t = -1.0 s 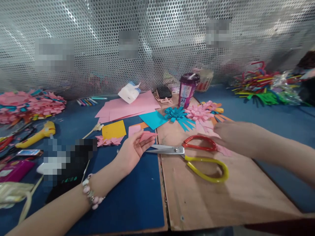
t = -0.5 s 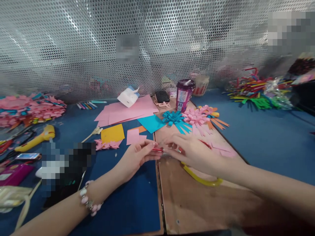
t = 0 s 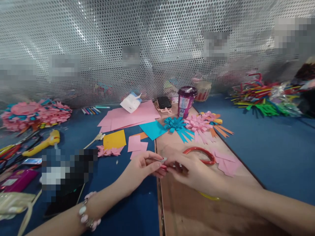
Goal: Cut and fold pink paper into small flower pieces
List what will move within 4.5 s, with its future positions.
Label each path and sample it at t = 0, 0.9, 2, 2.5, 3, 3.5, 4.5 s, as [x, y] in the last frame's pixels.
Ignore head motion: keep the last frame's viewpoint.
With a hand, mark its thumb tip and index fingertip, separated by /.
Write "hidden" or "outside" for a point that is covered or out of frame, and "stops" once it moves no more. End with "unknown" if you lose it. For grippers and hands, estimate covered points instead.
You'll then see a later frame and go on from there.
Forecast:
small pink paper piece: [163, 165] [161, 170] [160, 169] [162, 167] [163, 173] stops
left hand: [162, 163]/[162, 160] [160, 165]/[162, 161] [167, 176]/[166, 163] [165, 171]/[164, 170] [161, 168]/[162, 169] stops
right hand: [172, 168]/[167, 168] [173, 174]/[160, 175] [166, 168]/[167, 171] [166, 167]/[165, 170] stops

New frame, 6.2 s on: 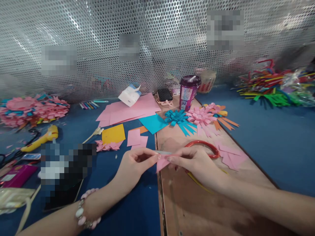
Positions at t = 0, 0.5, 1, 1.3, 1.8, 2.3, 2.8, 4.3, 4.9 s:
small pink paper piece: [162, 163] [162, 162] [163, 162] [163, 163] [168, 161] [168, 162] [167, 160] [166, 172] [147, 145]
red and yellow scissors: [189, 151] [189, 151] [189, 151] [189, 151] [189, 151] [189, 151] [189, 151] [189, 151] [184, 159]
left hand: [159, 156]/[158, 157] [158, 157]/[157, 158] [158, 156]/[158, 157] [158, 156]/[159, 157] [159, 158]/[160, 158] [160, 159]/[161, 160] [159, 157]/[160, 158] [162, 167]/[165, 168] [151, 147]/[150, 142]
right hand: [167, 157]/[170, 166] [169, 155]/[169, 166] [164, 161]/[161, 165] [162, 161]/[160, 165] [161, 169]/[163, 176] [161, 173]/[163, 178] [159, 174]/[159, 177] [171, 183]/[174, 202] [196, 168]/[193, 155]

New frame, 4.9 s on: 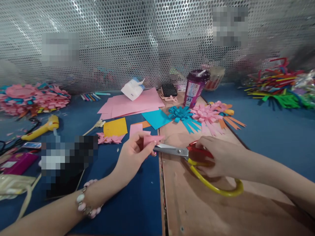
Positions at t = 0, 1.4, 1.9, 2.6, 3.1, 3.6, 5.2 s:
small pink paper piece: [152, 140] [147, 142] [147, 142] [153, 145] [154, 148] [154, 148] [135, 154]
red and yellow scissors: [189, 156] hidden hidden [189, 156] [173, 166] [155, 177] [155, 177]
plastic pack of pink and blue paper: hidden hidden hidden hidden [181, 91] [181, 91] [171, 90]
left hand: [155, 141]/[154, 137] [157, 144]/[157, 144] [157, 144]/[157, 145] [161, 149]/[161, 143] [163, 152]/[164, 150] [163, 149]/[165, 147] [146, 156]/[149, 151]

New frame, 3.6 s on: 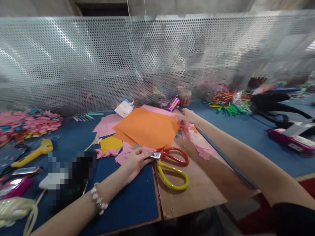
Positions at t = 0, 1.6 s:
small pink paper piece: [147, 151] [134, 157]
left hand: [153, 151]/[155, 150] [142, 157]/[144, 154]
right hand: [176, 116]/[180, 115] [168, 112]/[173, 116]

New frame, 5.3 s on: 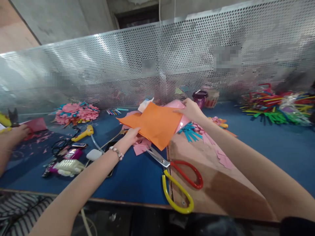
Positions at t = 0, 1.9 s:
orange paper stack: [154, 123] [144, 125]
plastic pack of pink and blue paper: [177, 113] [168, 111]
left hand: [144, 127]/[144, 125] [147, 122]/[155, 132]
right hand: [174, 111]/[181, 105] [186, 101]/[186, 97]

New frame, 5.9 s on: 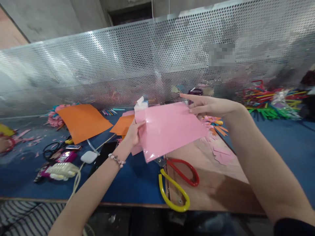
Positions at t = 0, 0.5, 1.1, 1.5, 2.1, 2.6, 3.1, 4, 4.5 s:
plastic pack of pink and blue paper: [170, 129] [148, 161] [149, 162] [149, 168] [136, 122] [142, 140] [141, 140] [143, 137] [144, 137]
left hand: [146, 121]/[145, 115] [135, 141]/[139, 122] [139, 133]/[144, 127] [139, 140]/[150, 132] [136, 136]/[149, 130] [166, 156]/[168, 155] [168, 157]/[173, 152] [167, 145]/[164, 148] [162, 143]/[160, 149]

